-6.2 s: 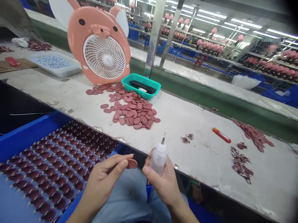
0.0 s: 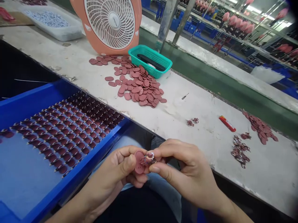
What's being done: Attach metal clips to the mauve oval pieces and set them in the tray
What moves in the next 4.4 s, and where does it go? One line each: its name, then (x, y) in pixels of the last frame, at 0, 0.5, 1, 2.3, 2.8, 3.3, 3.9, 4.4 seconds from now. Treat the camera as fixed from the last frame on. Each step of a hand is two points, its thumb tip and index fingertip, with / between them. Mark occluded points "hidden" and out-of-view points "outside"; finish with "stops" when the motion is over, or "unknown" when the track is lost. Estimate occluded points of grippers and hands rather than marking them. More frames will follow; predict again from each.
mauve oval piece: (139, 162) (137, 161) (135, 158) (116, 160) (116, 164) (112, 156) (122, 153) (124, 154)
metal clip with mauve strap: (149, 159) (147, 160) (146, 157) hidden hidden (133, 183) (137, 158) (138, 159)
left hand: (138, 154)/(145, 158) (141, 152)/(147, 159) (141, 151)/(146, 159) (134, 180)/(139, 166) (136, 187)/(136, 169) (129, 172)/(137, 163) (133, 149)/(137, 159) (136, 148)/(139, 156)

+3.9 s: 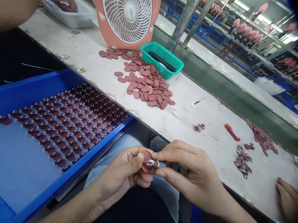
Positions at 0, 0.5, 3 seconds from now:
mauve oval piece: (146, 160) (146, 160) (12, 125)
right hand: (157, 172)/(152, 158) (155, 169)/(150, 164) (183, 126)/(213, 116)

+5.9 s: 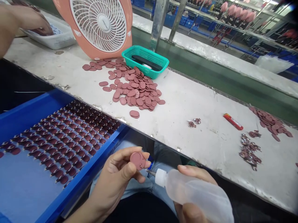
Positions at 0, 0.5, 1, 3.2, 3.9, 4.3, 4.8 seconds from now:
translucent glue bottle with needle tip: (196, 193) hidden hidden (176, 126) stops
mauve oval piece: (137, 161) (137, 162) (136, 162) (152, 159) (148, 172) (147, 169) (144, 169)
metal clip with mauve strap: hidden hidden hidden (202, 136) (155, 171) (154, 170) (150, 175)
left hand: (138, 161)/(139, 150) (136, 164)/(138, 152) (136, 164)/(137, 152) (150, 153)/(145, 147) (149, 167)/(154, 167) (150, 163)/(154, 164) (147, 164)/(150, 164)

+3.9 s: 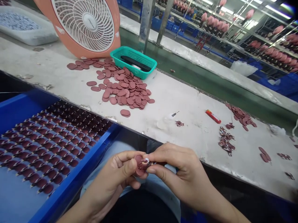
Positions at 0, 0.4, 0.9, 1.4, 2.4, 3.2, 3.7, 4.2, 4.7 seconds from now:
mauve oval piece: (140, 165) (138, 162) (136, 162) (130, 163) (116, 148) (7, 159) outside outside outside
metal clip with mauve strap: (146, 162) (145, 162) (140, 166) (133, 167) (117, 154) outside outside outside outside
left hand: (140, 158)/(145, 159) (141, 155)/(145, 157) (138, 156)/(141, 158) (131, 156)/(136, 159) (103, 152)/(117, 145) (8, 159)/(15, 160) outside outside unknown
right hand: (147, 168)/(140, 163) (148, 168)/(141, 165) (144, 169)/(137, 169) (138, 172)/(130, 168) (121, 157)/(117, 151) (94, 177)/(87, 181) unknown

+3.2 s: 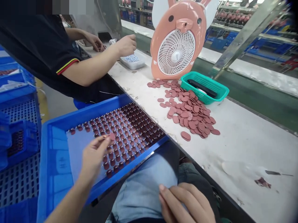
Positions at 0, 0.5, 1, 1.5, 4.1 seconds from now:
translucent glue bottle with needle tip: (240, 170) (240, 170) (240, 170) (240, 170) outside
mauve oval piece: (112, 137) (89, 133) (89, 133) (95, 133) (95, 133)
metal clip with mauve strap: (107, 137) (84, 133) (84, 132) (93, 130) (93, 130)
left hand: (111, 137)/(110, 138) (91, 134)/(88, 133) (91, 133)/(87, 132) unknown

